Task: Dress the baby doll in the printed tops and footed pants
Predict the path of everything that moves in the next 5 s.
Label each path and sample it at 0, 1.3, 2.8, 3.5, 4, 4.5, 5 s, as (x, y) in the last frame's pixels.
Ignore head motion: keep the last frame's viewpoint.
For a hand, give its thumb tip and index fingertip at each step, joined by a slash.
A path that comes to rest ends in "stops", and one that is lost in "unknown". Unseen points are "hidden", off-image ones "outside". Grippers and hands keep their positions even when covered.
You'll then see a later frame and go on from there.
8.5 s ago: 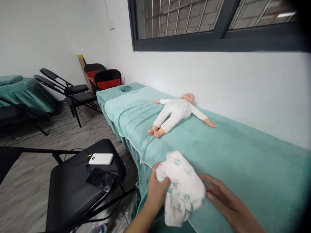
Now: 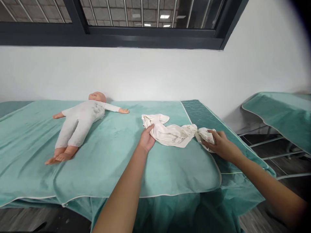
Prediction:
cream printed long-sleeved baby top: (170, 133) (120, 148) (160, 131) (156, 149) (155, 149) (154, 139) (152, 133)
cream printed footed baby pants: (206, 138) (216, 139) stops
left hand: (155, 124)/(156, 120) (128, 125)/(133, 127) (109, 115)/(115, 111) (130, 133)/(131, 127) (145, 131)/(143, 127) (143, 123)/(139, 118) (143, 119)/(138, 114)
right hand: (205, 141)/(207, 131) (197, 134)/(194, 115) (200, 114)/(191, 114) (175, 127)/(169, 123) (164, 132)/(167, 127) (160, 124)/(162, 117) (157, 119)/(163, 111)

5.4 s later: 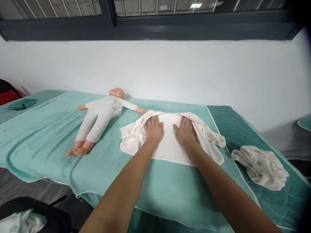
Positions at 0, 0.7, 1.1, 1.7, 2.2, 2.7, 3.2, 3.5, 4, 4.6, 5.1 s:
cream printed long-sleeved baby top: (169, 138) (170, 138) (171, 137) (171, 137) (168, 139) (163, 140) (166, 141) (167, 139) (167, 140) (170, 140) (171, 140)
left hand: (162, 122)/(156, 115) (161, 121)/(157, 115) (161, 121)/(158, 116) (161, 120)/(158, 118) (160, 121)/(158, 121) (136, 130)/(139, 126) (129, 128)/(128, 124) (123, 121)/(124, 118) (127, 117)/(127, 117) (125, 121)/(127, 117) (140, 126)/(140, 128)
right hand: (175, 125)/(184, 117) (177, 124)/(185, 116) (177, 123)/(185, 117) (177, 123)/(183, 118) (171, 128)/(169, 125) (172, 129)/(169, 125) (150, 118)/(154, 117) (154, 121)/(153, 120) (154, 119)/(156, 118) (159, 121)/(162, 117) (161, 121)/(161, 117)

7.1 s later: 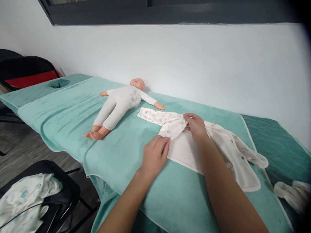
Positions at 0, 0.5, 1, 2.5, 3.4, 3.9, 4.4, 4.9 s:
cream printed long-sleeved baby top: (189, 145) (188, 144) (196, 143) (185, 136) (186, 136) (191, 137) (194, 138) (191, 137)
left hand: (168, 144)/(171, 142) (164, 140)/(167, 139) (159, 144)/(164, 140) (211, 152)/(211, 148) (212, 156)/(215, 151) (211, 154)/(212, 149) (214, 155)/(209, 144) (207, 155)/(210, 145)
right hand: (184, 116)/(183, 116) (183, 118)/(182, 117) (171, 125)/(168, 119) (252, 146)/(255, 151) (254, 150)/(248, 145) (229, 149)/(226, 155) (237, 160)/(222, 164) (238, 144)/(230, 146)

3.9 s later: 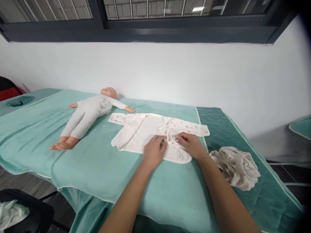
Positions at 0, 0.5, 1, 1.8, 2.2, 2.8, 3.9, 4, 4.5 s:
left hand: (165, 143)/(167, 139) (167, 143)/(166, 136) (163, 145)/(165, 136) (175, 151)/(174, 142) (192, 163)/(198, 161) (184, 161)/(189, 158) (191, 164)/(198, 161) (191, 162)/(195, 160) (190, 163)/(192, 163)
right hand: (177, 136)/(178, 141) (176, 142)/(171, 148) (179, 131)/(177, 133) (175, 122)/(175, 124) (184, 121)/(184, 121) (184, 122)/(183, 122) (174, 128)/(170, 123) (173, 130)/(169, 123) (168, 130)/(169, 121)

